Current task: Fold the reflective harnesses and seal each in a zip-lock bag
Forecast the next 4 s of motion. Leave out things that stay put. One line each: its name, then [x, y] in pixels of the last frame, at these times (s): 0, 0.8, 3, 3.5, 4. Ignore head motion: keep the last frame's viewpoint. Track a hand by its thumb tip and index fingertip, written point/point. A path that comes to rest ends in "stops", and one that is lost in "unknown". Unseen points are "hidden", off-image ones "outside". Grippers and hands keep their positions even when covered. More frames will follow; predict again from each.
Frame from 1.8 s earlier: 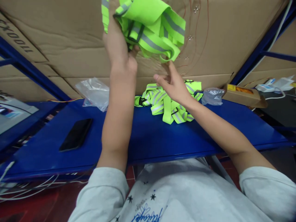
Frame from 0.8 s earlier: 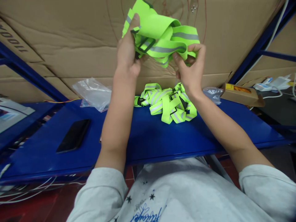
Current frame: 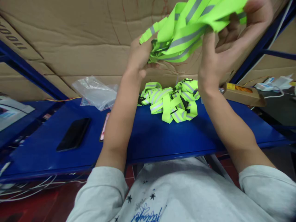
neon yellow reflective harness: [187, 30] [158, 56] [153, 40] [150, 35] [163, 47]
left hand: [161, 32]/[161, 33] [146, 40]/[142, 39] [139, 12]/[123, 15] unknown
right hand: [213, 30]/outside [177, 64]/[165, 61] [173, 53]/[174, 65] [177, 64]/[174, 51] [172, 69]/[166, 64]

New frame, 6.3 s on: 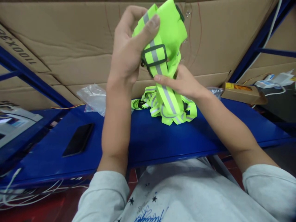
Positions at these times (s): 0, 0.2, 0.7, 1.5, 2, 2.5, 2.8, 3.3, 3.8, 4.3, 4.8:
neon yellow reflective harness: [164, 52] [171, 55] [175, 63] [168, 69] [161, 59] [168, 59] [166, 72] [172, 80] [187, 85] [177, 111] [173, 115]
left hand: [165, 16]/[153, 27] [159, 21]/[157, 34] [166, 33]/[162, 48] [173, 57]/[172, 56] [161, 42]/[166, 52] [159, 34]/[161, 57] [170, 66]/[167, 73] [174, 83]/[178, 86] [197, 84]/[196, 87] [179, 113]/[179, 107] [176, 118]/[181, 110]
right hand: [151, 75]/[153, 73] [155, 72]/[164, 78] [162, 72]/[170, 78] [169, 91]/[168, 86] [174, 74]/[175, 77] [168, 68]/[168, 66] [164, 68]/[168, 74] [186, 58]/[174, 65] [191, 59]/[191, 79] [187, 94]/[178, 98] [185, 107]/[174, 97]

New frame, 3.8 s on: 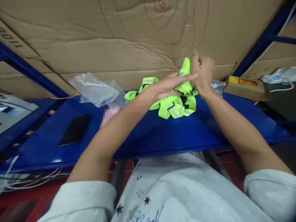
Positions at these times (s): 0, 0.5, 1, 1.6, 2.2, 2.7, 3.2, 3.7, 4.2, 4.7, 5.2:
neon yellow reflective harness: [186, 77] [173, 105] [170, 109] [164, 101] [169, 103] [170, 103] [172, 103] [172, 113] [169, 118] [169, 113] [168, 115]
clear zip-lock bag: [97, 91] [97, 91] [97, 91] [97, 91] [97, 91] [103, 94] [127, 96] [156, 115] [132, 114] [131, 114] [133, 115]
left hand: [197, 76]/[196, 79] [175, 107]/[177, 101] [172, 112]/[179, 104] [168, 103]/[168, 96] [178, 117]/[177, 102] [110, 102]/[113, 85] [132, 109]/[129, 82] [163, 127]/[165, 99] [167, 127]/[166, 103] [169, 125]/[166, 100] [172, 127]/[167, 102]
right hand: [192, 45]/[191, 71] [184, 86]/[175, 91] [182, 101]/[171, 89] [173, 97]/[170, 99] [169, 106]/[169, 98] [169, 98]/[170, 97] [169, 99]/[170, 98] [166, 117]/[171, 113] [164, 117]/[167, 109] [165, 113]/[164, 104] [166, 108]/[165, 105]

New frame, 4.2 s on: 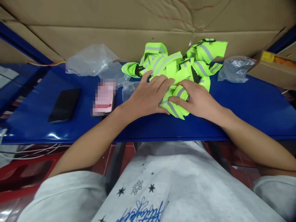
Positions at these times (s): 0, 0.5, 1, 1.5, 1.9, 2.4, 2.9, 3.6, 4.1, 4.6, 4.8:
neon yellow reflective harness: [177, 102] [177, 95] [176, 97] [176, 92] [175, 94] [173, 94] [166, 92] [164, 95] [165, 95] [161, 97] [162, 98]
clear zip-lock bag: [130, 92] [128, 92] [131, 94] [133, 96] [134, 99] [134, 96] [133, 88] [168, 96] [172, 95] [166, 97] [167, 98]
left hand: [173, 112]/[175, 82] [176, 110]/[176, 78] [178, 113]/[175, 81] [178, 113]/[172, 77] [180, 110]/[173, 69] [181, 116]/[175, 69] [171, 110]/[172, 72] [180, 107]/[180, 79] [177, 119]/[188, 73] [172, 111]/[171, 82] [172, 115]/[174, 84]
right hand: [170, 100]/[175, 90] [173, 95]/[174, 82] [176, 89]/[174, 84] [172, 88]/[174, 78] [173, 87]/[174, 81] [171, 107]/[168, 81] [168, 104]/[169, 83] [170, 101]/[168, 103] [173, 102]/[166, 104] [173, 111]/[166, 111] [172, 107]/[166, 107]

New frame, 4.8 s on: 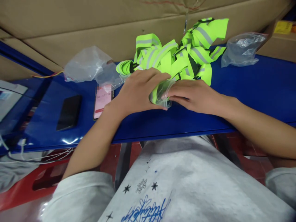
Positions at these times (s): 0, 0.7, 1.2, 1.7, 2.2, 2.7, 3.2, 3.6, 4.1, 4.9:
neon yellow reflective harness: [157, 94] [153, 93] [149, 92] [155, 92] [162, 103] [169, 120] [165, 130] [164, 119] [164, 118] [163, 106]
clear zip-lock bag: [161, 94] [165, 100] [155, 93] [155, 87] [162, 98] [171, 114] [168, 124] [166, 114] [164, 112] [163, 101]
left hand: [170, 111]/[169, 77] [172, 102]/[173, 84] [163, 107]/[164, 80] [148, 72]/[161, 60] [148, 57]/[170, 73] [179, 94]/[179, 102] [184, 108]/[185, 110] [172, 86]/[176, 85] [177, 94]/[175, 92] [161, 70]/[164, 75]
right hand: [169, 102]/[163, 103] [163, 126]/[160, 110] [173, 102]/[163, 110] [171, 93]/[166, 78] [189, 82]/[193, 85] [180, 99]/[173, 86] [179, 94]/[176, 96] [183, 87]/[182, 96] [180, 103]/[186, 98] [184, 81]/[190, 86]

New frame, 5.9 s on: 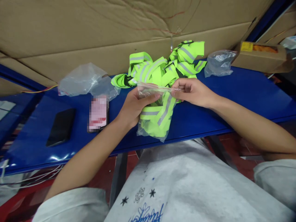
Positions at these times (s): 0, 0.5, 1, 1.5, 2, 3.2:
left hand: [163, 96]/[157, 89] [161, 94]/[158, 90] [159, 92]/[159, 92] [157, 87]/[162, 89] stops
right hand: [168, 97]/[173, 95] [169, 105]/[170, 105] [171, 103]/[174, 102] [174, 101]/[178, 101] [173, 103]/[175, 102] [172, 102]/[173, 100]

